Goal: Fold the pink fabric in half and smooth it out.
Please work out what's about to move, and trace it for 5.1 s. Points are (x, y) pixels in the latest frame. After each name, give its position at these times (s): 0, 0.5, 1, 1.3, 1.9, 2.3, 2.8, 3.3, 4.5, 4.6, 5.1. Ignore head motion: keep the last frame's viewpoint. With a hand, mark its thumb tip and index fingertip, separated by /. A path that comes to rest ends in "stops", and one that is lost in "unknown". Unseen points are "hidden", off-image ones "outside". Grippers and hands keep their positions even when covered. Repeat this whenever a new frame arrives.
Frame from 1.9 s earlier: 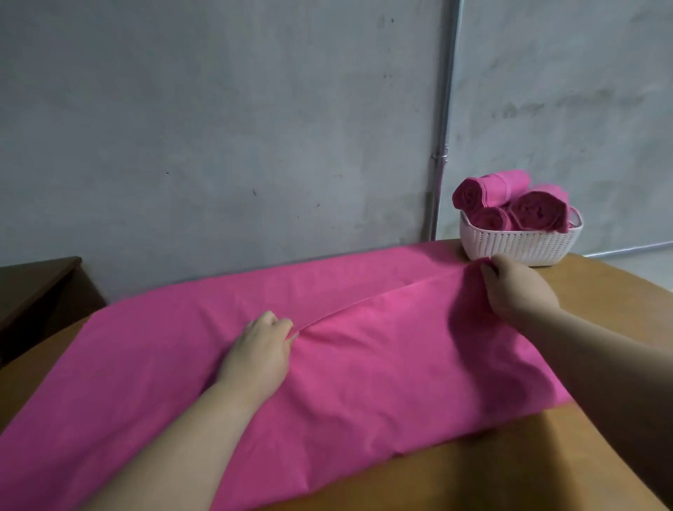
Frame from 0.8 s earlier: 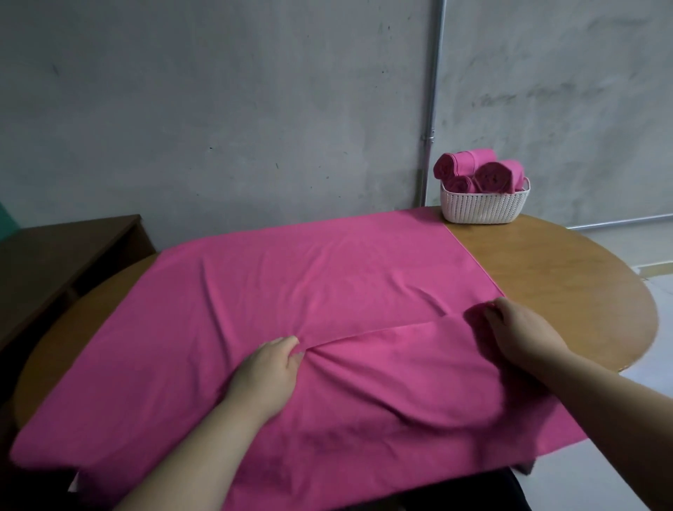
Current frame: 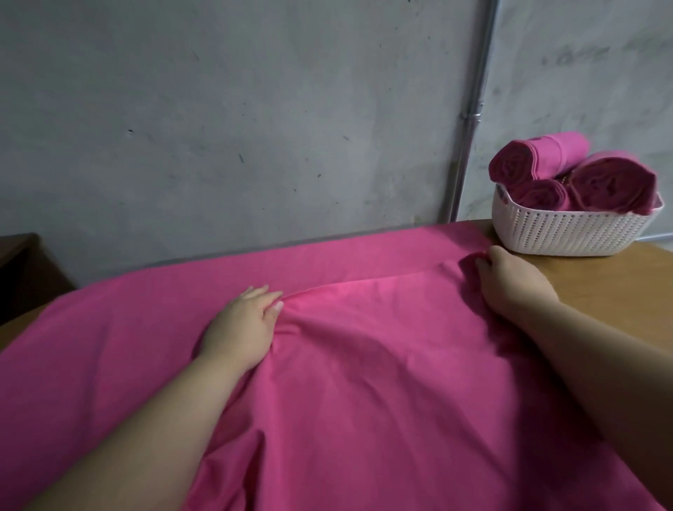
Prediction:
large pink fabric: (300, 369) outside outside (291, 375) (288, 347) (279, 350) (274, 486) outside (319, 455) (317, 445) (339, 454)
left hand: (276, 302)/(278, 290) outside/(257, 481) (232, 438)/(230, 451) (260, 296)/(253, 310) (262, 273)/(256, 276) (236, 291)/(233, 291) (202, 438)/(203, 423) (207, 478)/outside (280, 356)/(280, 368) (270, 335)/(275, 345) (321, 345)/(300, 351)
right hand: (480, 257)/(488, 274) (610, 435)/(607, 452) (639, 371)/(623, 381) (503, 265)/(509, 284) (468, 253)/(475, 265) (457, 259)/(463, 276) (554, 391)/(560, 399) outside (574, 324)/(572, 328) (577, 329)/(572, 330) (572, 366)/(618, 380)

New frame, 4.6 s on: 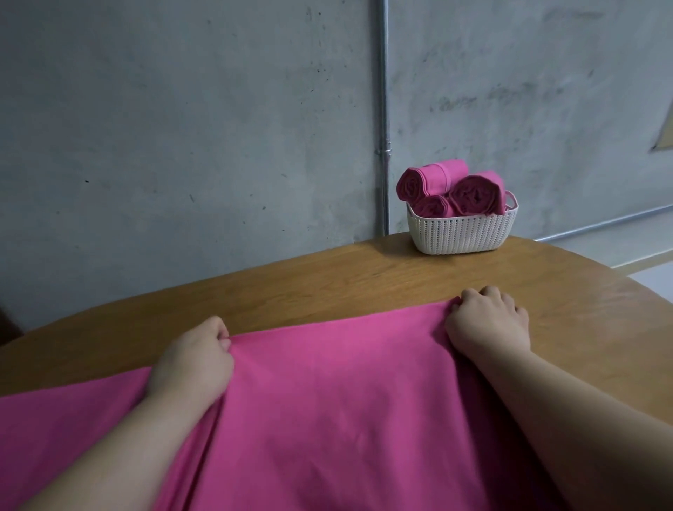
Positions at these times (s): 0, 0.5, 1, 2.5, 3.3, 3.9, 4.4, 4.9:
large pink fabric: (263, 427) (281, 430) (290, 433) (271, 443) (245, 448) (249, 446) (227, 445) (216, 453)
left hand: (218, 340)/(222, 347) (263, 342)/(246, 351) (258, 341)/(245, 354) (259, 346)/(248, 361) (214, 363)/(201, 379) (217, 349)/(207, 359) (218, 352)/(202, 363) (111, 361)/(120, 364)
right hand: (463, 304)/(465, 307) (460, 331)/(491, 336) (525, 301)/(541, 313) (387, 310)/(399, 291) (297, 338)/(320, 305) (295, 337)/(319, 307) (232, 337)/(247, 316) (229, 339)/(245, 325)

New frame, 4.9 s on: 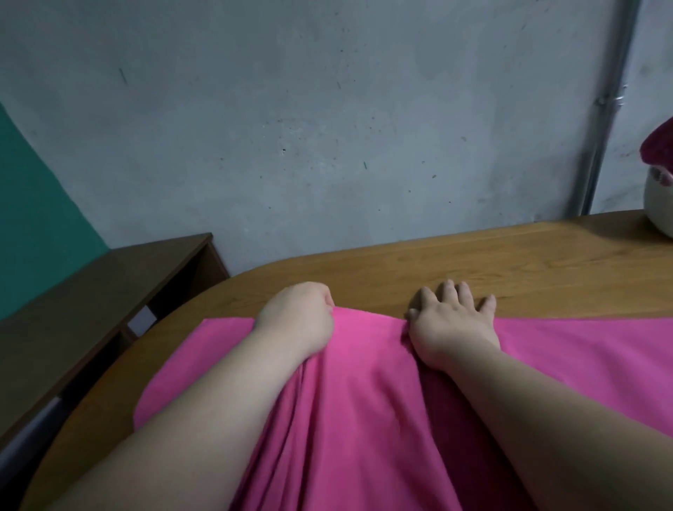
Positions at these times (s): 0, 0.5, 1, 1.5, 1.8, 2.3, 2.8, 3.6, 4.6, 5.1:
large pink fabric: (405, 416) (402, 410) (363, 403) (347, 409) (352, 403) (345, 403) (319, 394) (310, 402) (383, 402) (399, 390)
left hand: (320, 306)/(325, 311) (330, 317)/(311, 333) (330, 320)/(315, 331) (231, 329)/(248, 337) (247, 321)/(261, 319) (263, 313)/(253, 322) (267, 310)/(254, 319) (219, 311)/(215, 319) (367, 321)/(355, 307) (365, 316)/(343, 314)
right hand: (415, 306)/(424, 295) (417, 303)/(424, 297) (340, 311)/(349, 300) (339, 311)/(344, 307) (346, 305)/(348, 297) (345, 306)/(346, 304) (275, 310)/(285, 302) (278, 306)/(286, 301) (471, 329)/(485, 308) (506, 330)/(524, 321)

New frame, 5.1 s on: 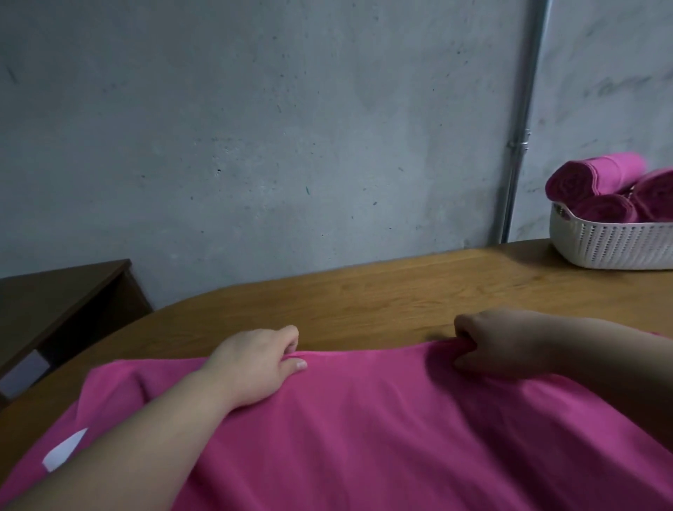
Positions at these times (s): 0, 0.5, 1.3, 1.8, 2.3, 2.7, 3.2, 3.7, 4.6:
large pink fabric: (347, 437) (336, 286) (323, 69) outside (371, 409) (340, 293) (311, 307) (314, 441) (317, 431)
left hand: (309, 355)/(284, 354) (242, 220)/(214, 208) outside outside outside/(209, 492) (246, 335)/(242, 329) (159, 390)/(159, 397) outside outside
right hand: (450, 361)/(465, 350) (400, 163)/(442, 150) outside outside (536, 464)/(534, 472) (427, 290)/(425, 295) (484, 307)/(477, 311) outside outside

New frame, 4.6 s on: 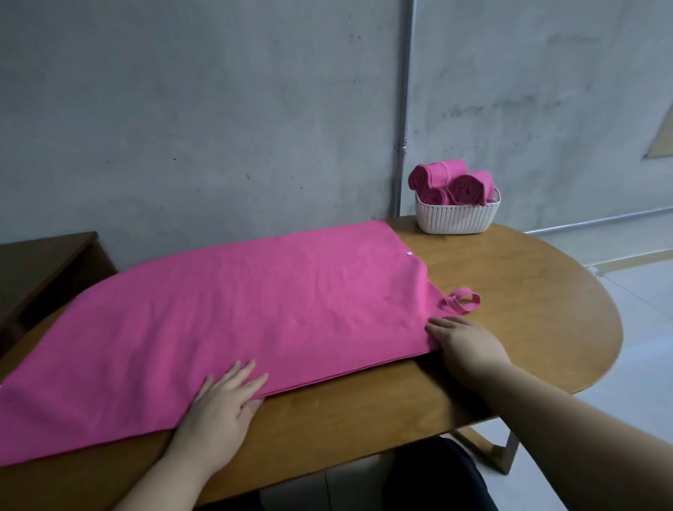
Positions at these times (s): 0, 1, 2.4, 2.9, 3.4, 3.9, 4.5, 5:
large pink fabric: (247, 311) (267, 340) (231, 338) (241, 354) (237, 362) (234, 372) (236, 307) (223, 293)
left hand: (259, 391)/(268, 364) (212, 450)/(223, 402) outside outside outside outside (105, 352)/(104, 341) (117, 269)/(116, 268)
right hand: (439, 339)/(424, 318) (297, 409)/(303, 365) (140, 463)/(157, 400) (148, 501)/(162, 424) outside/(167, 432) outside/(167, 451) (155, 343)/(161, 325) (146, 281)/(155, 273)

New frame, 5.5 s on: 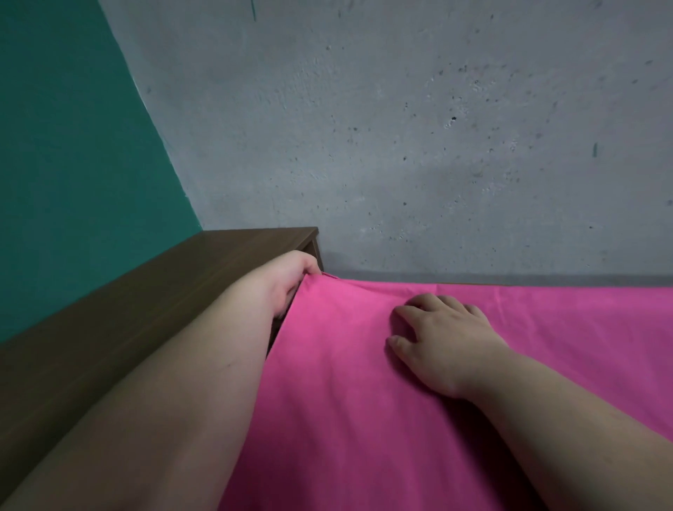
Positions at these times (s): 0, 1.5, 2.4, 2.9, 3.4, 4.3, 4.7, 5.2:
large pink fabric: (515, 421) (509, 423) (501, 423) (498, 427) (515, 420) outside outside hidden
left hand: (315, 284)/(316, 286) (311, 291)/(317, 271) (314, 279)/(322, 280) (319, 289)/(325, 291) (323, 273)/(331, 256) outside outside unknown
right hand: (384, 333)/(393, 311) (385, 334)/(391, 312) (385, 333)/(391, 311) (384, 333)/(390, 311) (392, 328)/(391, 316) outside outside unknown

